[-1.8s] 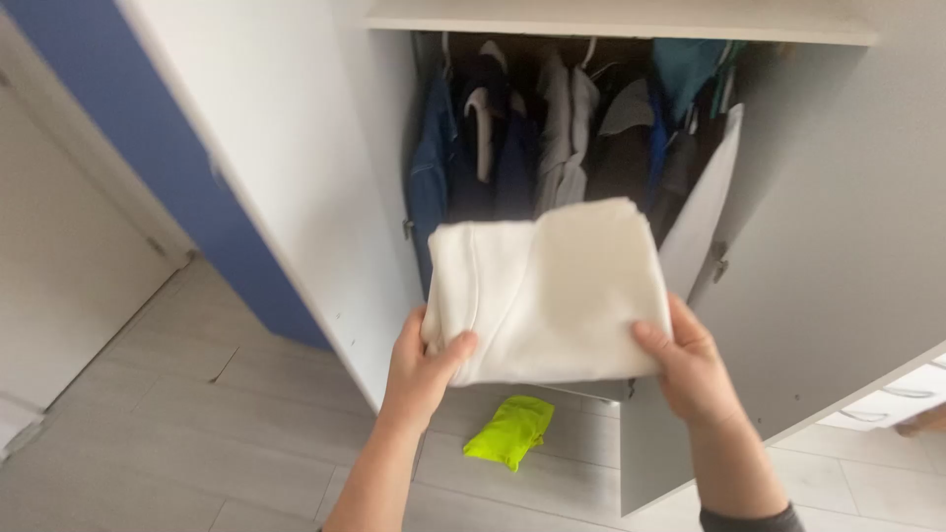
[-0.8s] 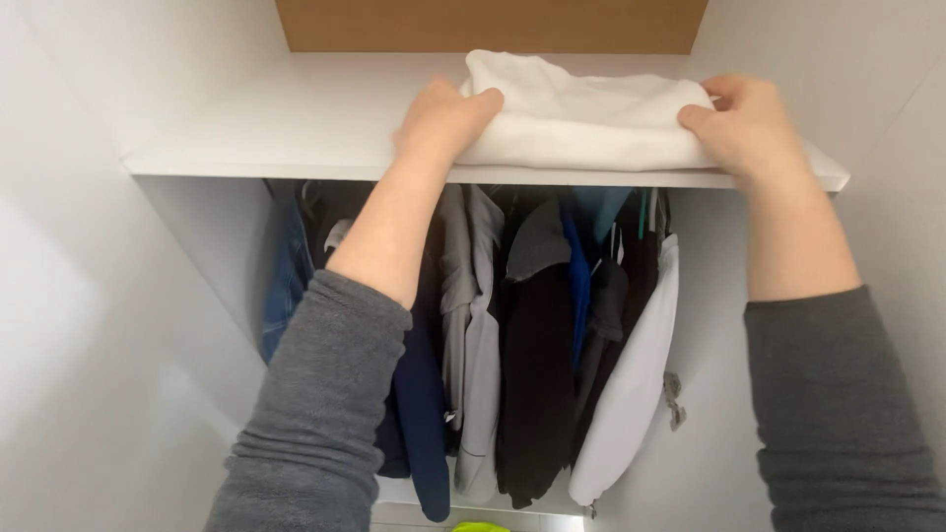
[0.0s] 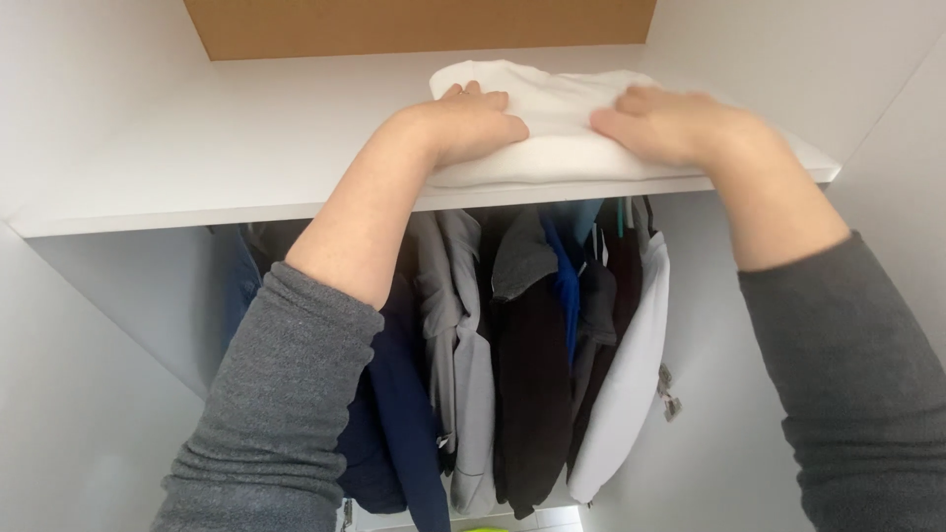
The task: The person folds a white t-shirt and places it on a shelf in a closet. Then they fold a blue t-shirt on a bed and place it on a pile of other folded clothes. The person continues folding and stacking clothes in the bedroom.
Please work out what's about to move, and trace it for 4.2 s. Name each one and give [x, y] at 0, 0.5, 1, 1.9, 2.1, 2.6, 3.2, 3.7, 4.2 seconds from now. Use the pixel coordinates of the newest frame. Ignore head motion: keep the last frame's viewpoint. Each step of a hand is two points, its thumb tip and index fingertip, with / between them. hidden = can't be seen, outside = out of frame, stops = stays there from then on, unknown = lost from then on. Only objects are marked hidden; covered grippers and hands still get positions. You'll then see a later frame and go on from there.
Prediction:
folded off-white garment: [559, 124] [545, 121] [569, 73] [601, 15] [601, 14] [590, 15] [574, 10] [579, 23] [579, 23]
left hand: [509, 128]/[506, 109] [502, 122]/[494, 97] [433, 40]/[453, 61] [472, 81]/[444, 77] [475, 82]/[443, 76] [469, 79]/[439, 77] [473, 78]/[443, 75] [476, 78]/[447, 76] [487, 83]/[458, 64]
right hand: [594, 110]/[616, 100] [582, 94]/[601, 77] [508, 149]/[501, 89] [573, 80]/[564, 45] [571, 76]/[563, 41] [565, 79]/[552, 37] [544, 44]/[547, 29] [537, 56]/[541, 27] [548, 131]/[577, 79]

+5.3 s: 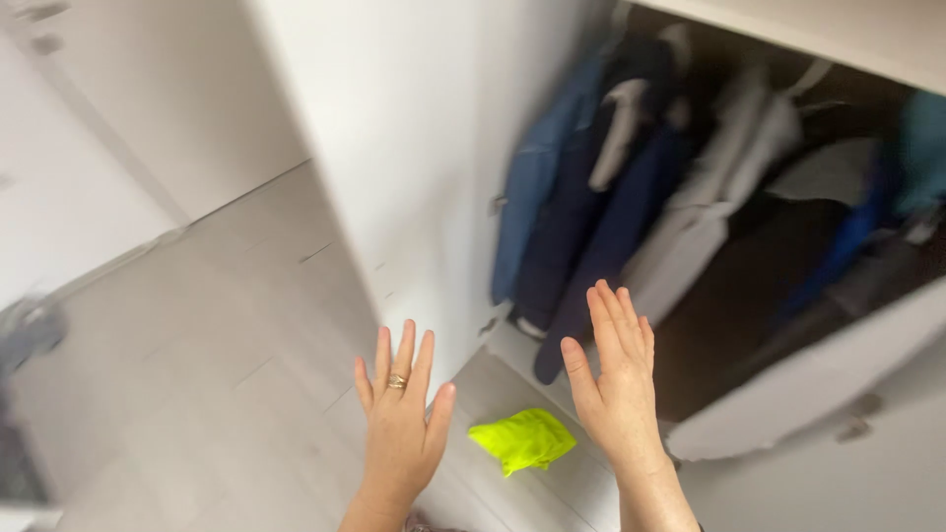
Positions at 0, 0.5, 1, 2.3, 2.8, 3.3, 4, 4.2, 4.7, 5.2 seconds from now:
left hand: [446, 388]/[430, 337] outside outside unknown
right hand: [571, 344]/[591, 294] [350, 486]/[352, 413] outside outside unknown

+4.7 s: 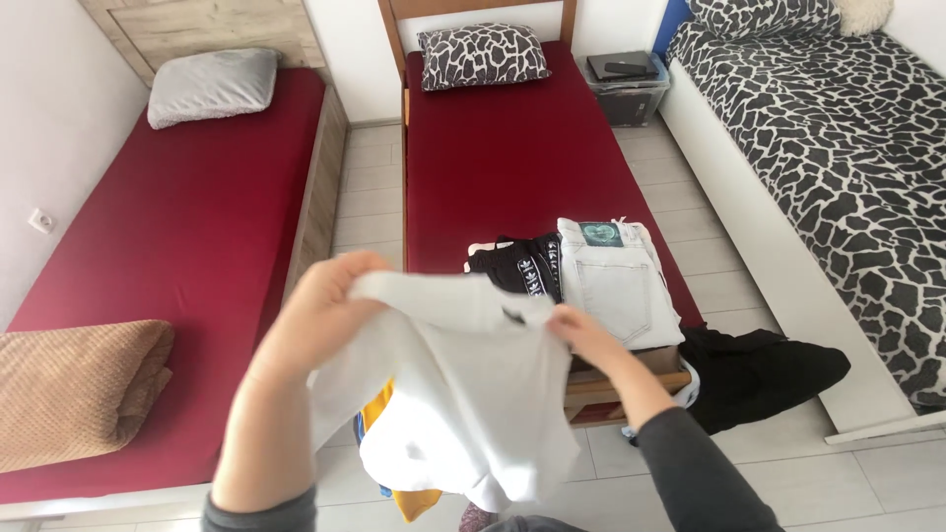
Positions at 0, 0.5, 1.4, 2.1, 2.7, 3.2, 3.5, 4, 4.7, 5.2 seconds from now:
white t-shirt: [458, 384] [479, 375] [508, 366] [619, 334] [771, 335] [884, 367] [879, 288] [847, 10] [614, 285] [678, 46]
left hand: [387, 308]/[400, 296] [369, 320]/[360, 315] [557, 312]/[562, 250] [591, 303]/[590, 282] [622, 301]/[632, 293] [692, 301]/[697, 253] [662, 224]/[643, 226] outside [527, 279]/[520, 277] outside
right hand: [538, 321]/[540, 315] [649, 323]/[642, 313] [572, 327]/[538, 264] [696, 253]/[688, 239] outside/[929, 251] outside outside outside [730, 287]/[740, 280] outside

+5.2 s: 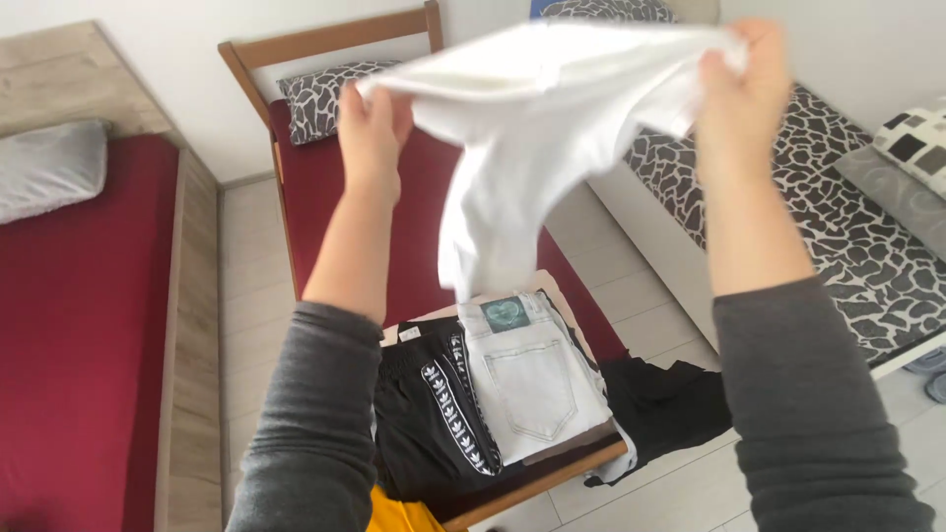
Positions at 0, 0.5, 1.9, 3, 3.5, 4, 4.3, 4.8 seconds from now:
white t-shirt: [532, 133] [512, 369] [535, 400] [512, 310] [515, 310] [517, 225] [525, 364] [513, 392]
left hand: [378, 94]/[382, 83] [394, 408]/[398, 391] [461, 479]/[489, 445] [479, 331]/[466, 341] [470, 354]/[475, 315] [449, 215]/[458, 188] [460, 431]/[480, 406] [497, 501]/[487, 473]
right hand: [715, 61]/[718, 33] [635, 407]/[627, 419] [619, 480]/[598, 486] [566, 293]/[570, 274] [577, 334]/[565, 298] [608, 172]/[604, 158] [620, 397]/[610, 381] [582, 393]/[567, 384]

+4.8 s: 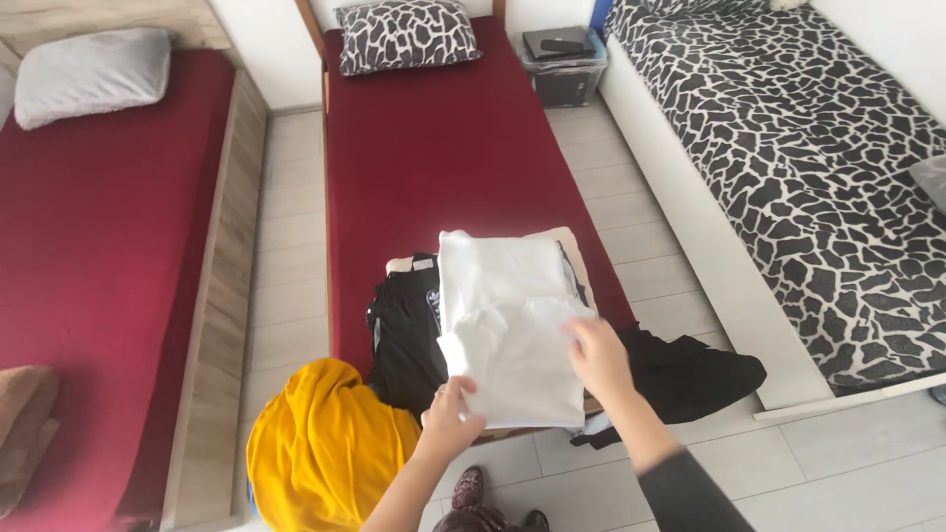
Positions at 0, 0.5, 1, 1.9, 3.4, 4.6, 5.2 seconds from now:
white t-shirt: [510, 328] [514, 330] [518, 335] [523, 352] [511, 313] [517, 336] [516, 329]
left hand: [476, 420]/[472, 396] [496, 404]/[462, 363] [547, 437]/[549, 390] [479, 407]/[498, 389] [479, 400]/[456, 359] [492, 407]/[475, 401] [467, 429]/[482, 379]
right hand: [578, 341]/[564, 330] [557, 342]/[560, 350] [589, 442]/[621, 434] [648, 505]/[688, 481] [565, 391]/[558, 350] [559, 408]/[555, 382] [600, 404]/[569, 376]

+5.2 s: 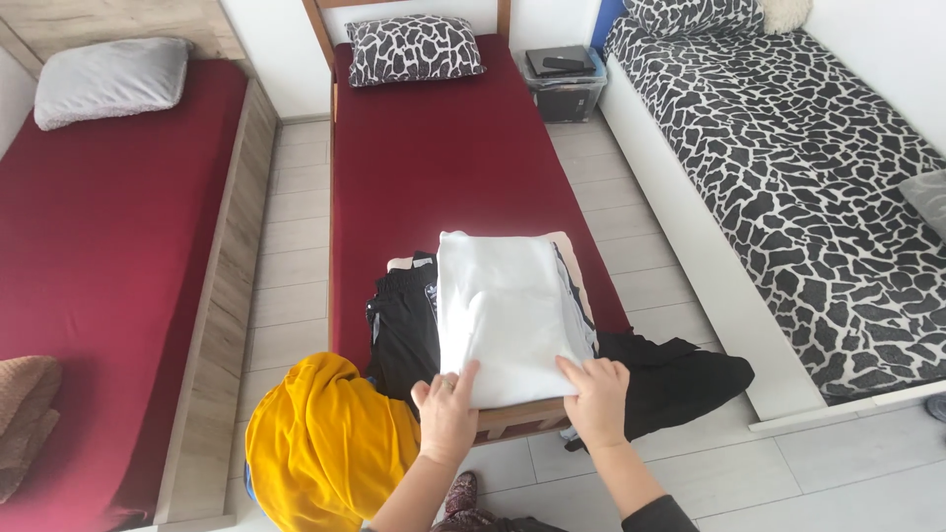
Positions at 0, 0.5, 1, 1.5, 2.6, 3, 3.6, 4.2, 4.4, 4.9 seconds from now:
left hand: [459, 412]/[474, 364] [491, 413]/[494, 381] [474, 304]/[468, 305] [468, 262]/[463, 276] [450, 325]/[442, 329] [494, 303]/[487, 271] [484, 299]/[468, 267] [470, 301]/[448, 274] [446, 309]/[426, 292] [455, 358]/[453, 363]
right hand: [587, 391]/[558, 363] [626, 388]/[594, 367] [572, 298]/[571, 292] [548, 270]/[554, 276] [535, 319]/[549, 333] [493, 298]/[509, 268] [479, 296]/[498, 261] [532, 289]/[556, 265] [561, 310]/[569, 301] [550, 330]/[558, 336]

